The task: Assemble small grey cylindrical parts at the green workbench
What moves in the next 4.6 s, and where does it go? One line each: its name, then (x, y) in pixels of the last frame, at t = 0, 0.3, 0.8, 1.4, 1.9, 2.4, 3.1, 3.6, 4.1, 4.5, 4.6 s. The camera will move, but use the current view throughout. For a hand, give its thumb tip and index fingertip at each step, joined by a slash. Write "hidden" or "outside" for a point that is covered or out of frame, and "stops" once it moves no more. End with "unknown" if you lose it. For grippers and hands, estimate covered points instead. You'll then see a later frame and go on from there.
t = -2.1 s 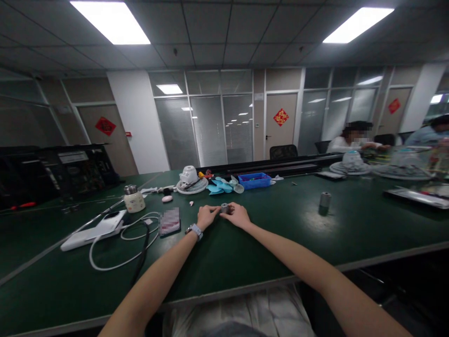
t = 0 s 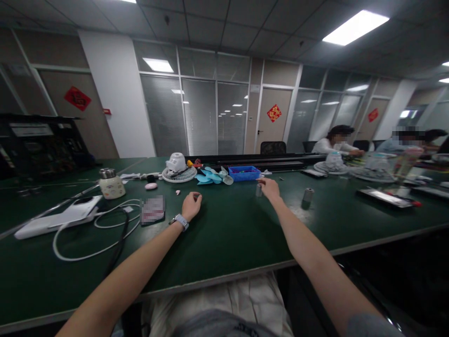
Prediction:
small grey metal cylinder: (259, 190) (259, 190) (237, 191) (214, 199) (212, 198) (246, 183) (261, 189) (261, 189) (261, 189) (264, 184) (264, 184)
tiny dark screw: hidden hidden hidden hidden (207, 187) (207, 194) (207, 204) (253, 177) hidden hidden hidden
left hand: (201, 195)/(199, 195) (200, 196)/(199, 195) (207, 196)/(205, 194) (213, 193)/(211, 193) (207, 187)/(207, 187) (204, 196)/(205, 196) (197, 195)/(197, 193) stops
right hand: (261, 183)/(257, 180) (258, 186)/(258, 180) (235, 193)/(238, 187) (209, 203)/(210, 194) (209, 203)/(210, 194) (241, 186)/(244, 181) (208, 206)/(203, 199) (255, 181)/(250, 176) (263, 182)/(259, 179) (258, 187)/(261, 179) (256, 188)/(262, 178)

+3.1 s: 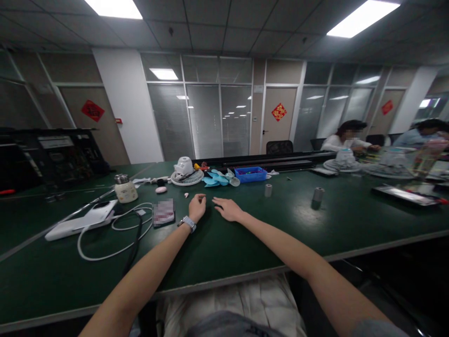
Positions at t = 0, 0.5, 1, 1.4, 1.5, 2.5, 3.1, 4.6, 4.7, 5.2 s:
small grey metal cylinder: (268, 190) (268, 190) (268, 190) (270, 184) (271, 185) (221, 202) (245, 186) (266, 190) stops
tiny dark screw: (215, 206) (259, 179) hidden hidden hidden hidden hidden hidden hidden hidden
left hand: (204, 197)/(204, 196) (205, 198)/(205, 197) (206, 198)/(205, 197) (207, 199)/(205, 197) (207, 199)/(205, 197) (220, 196)/(219, 196) (215, 204)/(214, 204) (201, 193)/(202, 196) stops
right hand: (216, 208)/(211, 201) (262, 182)/(256, 178) (270, 183)/(265, 180) (264, 188)/(267, 180) (263, 189)/(269, 179) (216, 207)/(218, 200) (241, 190)/(244, 185) (269, 183)/(266, 179) stops

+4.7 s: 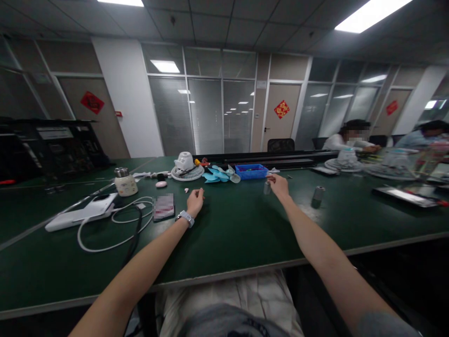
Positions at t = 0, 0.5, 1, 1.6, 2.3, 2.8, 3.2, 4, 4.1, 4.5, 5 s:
small grey metal cylinder: (267, 188) (267, 188) (268, 188) (221, 198) (220, 199) (250, 183) (271, 187) (270, 188) (270, 188) (270, 188) (272, 183)
tiny dark screw: hidden hidden hidden hidden hidden hidden (213, 200) (242, 182) (261, 176) hidden hidden
left hand: (202, 189)/(203, 192) (203, 189)/(203, 193) (204, 191)/(204, 193) (220, 192)/(218, 193) (220, 191)/(220, 191) (214, 199)/(212, 198) (200, 190)/(201, 190) (204, 196)/(202, 193) stops
right hand: (270, 181)/(266, 178) (269, 182)/(266, 179) (262, 191)/(267, 186) (216, 205)/(216, 196) (216, 205)/(217, 197) (244, 188)/(248, 183) (264, 188)/(273, 182) (246, 186)/(240, 184) (262, 181)/(257, 176) (273, 181)/(267, 178) (266, 185)/(270, 178)

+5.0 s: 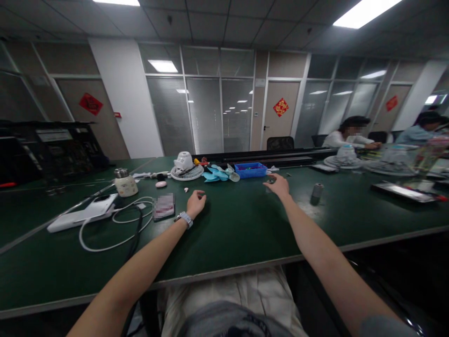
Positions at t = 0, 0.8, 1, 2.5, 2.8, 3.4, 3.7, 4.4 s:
small grey metal cylinder: (271, 181) (221, 196) (220, 197) hidden (266, 186) stops
left hand: (205, 196)/(203, 193) (219, 192)/(217, 190) (220, 191)/(218, 191) (198, 192)/(200, 189) (197, 194)/(201, 191) (200, 195)/(199, 191) stops
right hand: (265, 183)/(269, 176) (217, 200)/(218, 192) (216, 201)/(216, 194) (257, 184)/(265, 174) (211, 205)/(207, 199) (265, 177)/(260, 172) (267, 179)/(262, 175) (267, 179)/(265, 176)

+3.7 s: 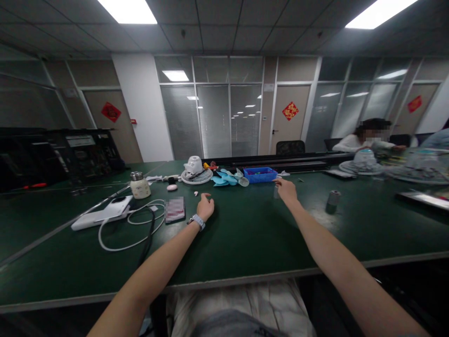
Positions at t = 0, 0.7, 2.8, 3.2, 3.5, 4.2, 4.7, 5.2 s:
small grey metal cylinder: (276, 192) (276, 192) (243, 192) (279, 190) stops
tiny dark screw: (221, 204) (221, 204) (221, 204) (221, 204) (221, 204) (234, 193) hidden hidden
left hand: (211, 200)/(209, 196) (212, 200)/(210, 196) (222, 203)/(220, 203) (212, 195)/(210, 194) (209, 196)/(208, 194) stops
right hand: (278, 185)/(273, 181) (278, 185)/(276, 182) (239, 195)/(242, 191) (275, 191)/(280, 189) (249, 192)/(251, 182) (240, 195)/(235, 193) (279, 185)/(275, 180) (276, 187)/(276, 183)

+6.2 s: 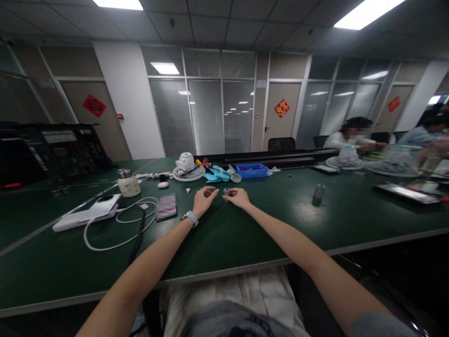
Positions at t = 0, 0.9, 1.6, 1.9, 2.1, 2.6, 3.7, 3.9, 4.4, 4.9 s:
small grey metal cylinder: (229, 193) (221, 195) (263, 186) (261, 187) (261, 187) (261, 187) (265, 184) (262, 184) (221, 196) (219, 196)
tiny dark screw: hidden (214, 185) (212, 194) (212, 198) hidden hidden hidden hidden hidden hidden
left hand: (217, 191)/(214, 190) (215, 187)/(214, 188) (208, 194)/(208, 193) (204, 196)/(205, 193) (205, 197)/(206, 194) (206, 198)/(207, 195) (207, 200)/(208, 196) (207, 199)/(208, 196) (218, 192)/(217, 191) (216, 188)/(216, 188)
right hand: (224, 197)/(228, 192) (217, 201)/(220, 196) (259, 189)/(267, 184) (222, 198)/(219, 188) (213, 205)/(207, 204) (261, 180)/(257, 176) (260, 186)/(266, 179) (255, 187)/(260, 184) (217, 199)/(218, 195) (216, 200)/(218, 195)

